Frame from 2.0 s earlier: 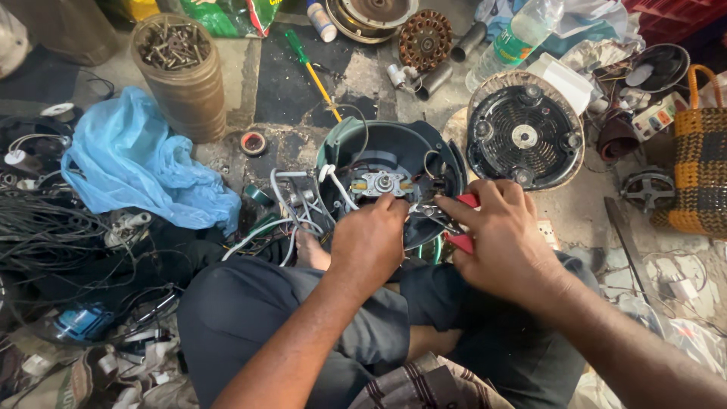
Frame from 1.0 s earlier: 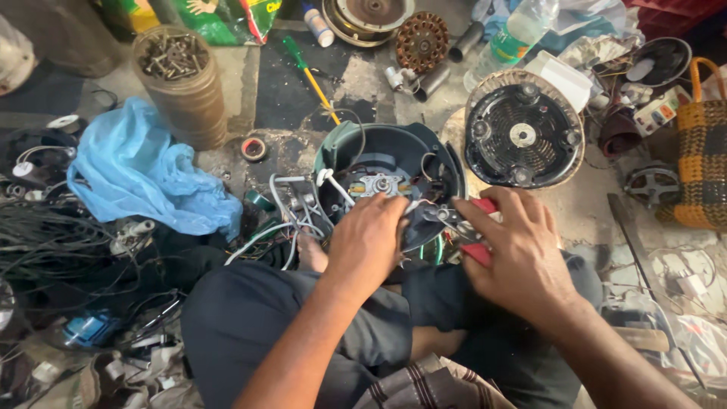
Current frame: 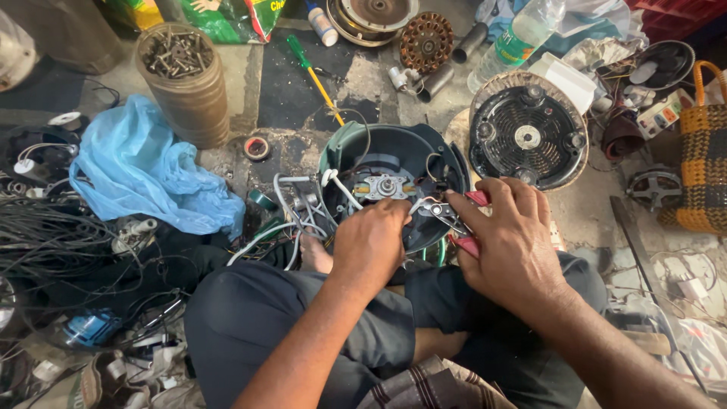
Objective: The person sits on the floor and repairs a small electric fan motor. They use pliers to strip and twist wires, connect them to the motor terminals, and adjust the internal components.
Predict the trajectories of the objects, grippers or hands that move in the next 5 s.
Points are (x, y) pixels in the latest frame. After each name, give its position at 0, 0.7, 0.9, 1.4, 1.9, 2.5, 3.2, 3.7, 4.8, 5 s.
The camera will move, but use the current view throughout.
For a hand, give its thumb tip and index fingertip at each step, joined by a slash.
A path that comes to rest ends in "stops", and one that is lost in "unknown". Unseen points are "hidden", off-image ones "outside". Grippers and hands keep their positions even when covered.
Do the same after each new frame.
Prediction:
red-handled wire stripper pliers: (459, 223) (455, 211) (453, 218) (464, 225) (459, 227) (465, 228) (450, 236) (461, 229) (452, 227) (454, 227)
right hand: (462, 251)/(451, 195) (459, 239)/(441, 191) (454, 246)/(436, 199) (460, 249)/(444, 201) (457, 251)/(437, 203) (465, 254)/(444, 206) (450, 255)/(433, 207) (463, 253)/(443, 198) (454, 244)/(427, 200) (456, 245)/(429, 203)

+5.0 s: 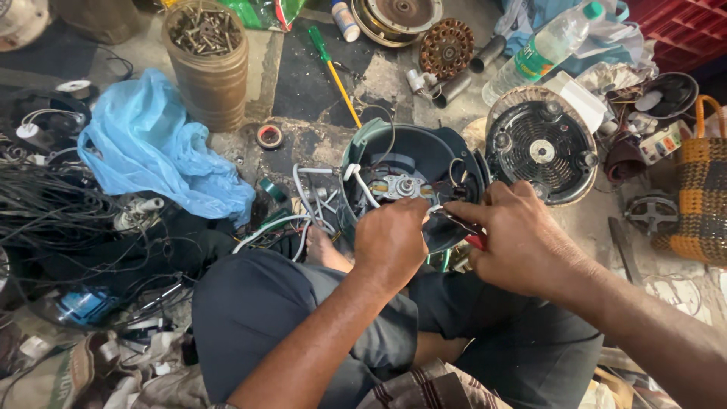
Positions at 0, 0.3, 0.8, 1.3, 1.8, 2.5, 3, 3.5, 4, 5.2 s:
red-handled wire stripper pliers: (470, 231) (472, 233) (458, 233) (464, 238) (474, 234) (459, 234) (455, 234) (455, 325) (443, 333) (443, 333)
white sheathed motor wire: (434, 209) (436, 210) (427, 201) (434, 202) (435, 208) (430, 205) (429, 202) (436, 205) (431, 204) (424, 178)
left hand: (420, 220)/(423, 219) (420, 220)/(424, 216) (416, 223)/(419, 217) (414, 222)/(420, 214) (410, 221)/(419, 211) (412, 221)/(415, 215) (417, 212)/(423, 204) (434, 210)/(425, 206) (431, 208)/(417, 204) (423, 173)/(407, 180)
right hand: (471, 248)/(447, 205) (476, 247)/(449, 207) (462, 247)/(443, 200) (462, 252)/(439, 202) (474, 254)/(453, 204) (462, 247)/(437, 203) (462, 246)/(435, 198) (455, 325)/(454, 282) (444, 210)/(443, 203) (438, 202)/(437, 198)

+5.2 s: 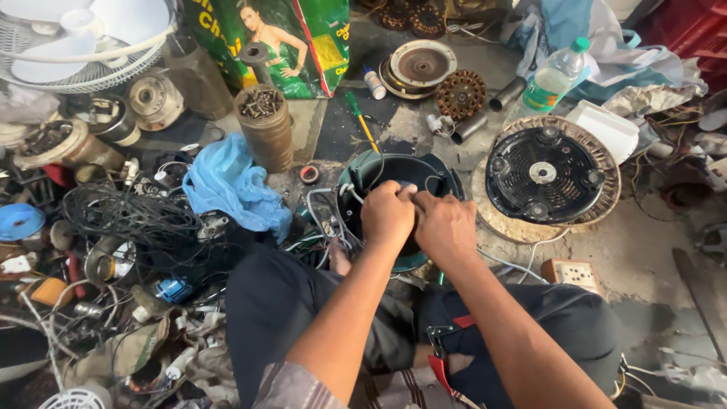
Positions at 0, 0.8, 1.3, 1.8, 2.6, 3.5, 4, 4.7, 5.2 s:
white sheathed motor wire: (409, 190) (406, 184) (408, 190) (410, 197) hidden (408, 199) (403, 196) (371, 178) (394, 190)
left hand: (411, 187)/(402, 195) (409, 179)/(403, 195) (396, 175)/(391, 194) (412, 193)/(402, 205) (391, 178)/(393, 189) (400, 203)/(399, 183) (394, 205)/(392, 180) (352, 193)/(345, 180) (393, 205)/(383, 195)
right hand: (418, 208)/(419, 205) (421, 206)/(418, 203) (419, 207)/(417, 203) (418, 208)/(421, 205) (420, 210)/(418, 208) (426, 208)/(425, 194) (422, 202)/(421, 192) (375, 166)/(378, 147) (392, 154)/(400, 152)

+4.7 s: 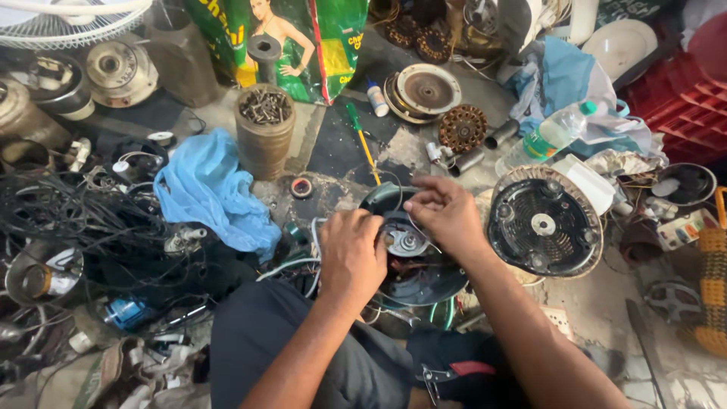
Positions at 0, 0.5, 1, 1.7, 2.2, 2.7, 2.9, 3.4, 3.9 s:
red-handled wire stripper pliers: (445, 377) (445, 377) (445, 377) (445, 377) (441, 387) (474, 377) (484, 369) (474, 281) (465, 276)
white sheathed motor wire: (407, 222) (426, 235) (433, 233) (436, 233) (438, 237) (437, 234) (431, 238) (437, 245) (436, 245)
left hand: (390, 238)/(385, 223) (425, 252)/(414, 239) (424, 251)/(422, 242) (418, 253)/(423, 240) (438, 243)/(427, 243) (437, 239)/(428, 239) (434, 240)/(424, 242) (428, 254)/(427, 246) (427, 256)/(427, 249)
right hand: (408, 206)/(411, 186) (429, 197)/(436, 196) (456, 237)/(479, 218) (474, 291)/(481, 282) outside/(447, 351) (477, 403)/(488, 339) (473, 381)/(483, 340) (475, 303)/(492, 249) (464, 304)/(478, 241)

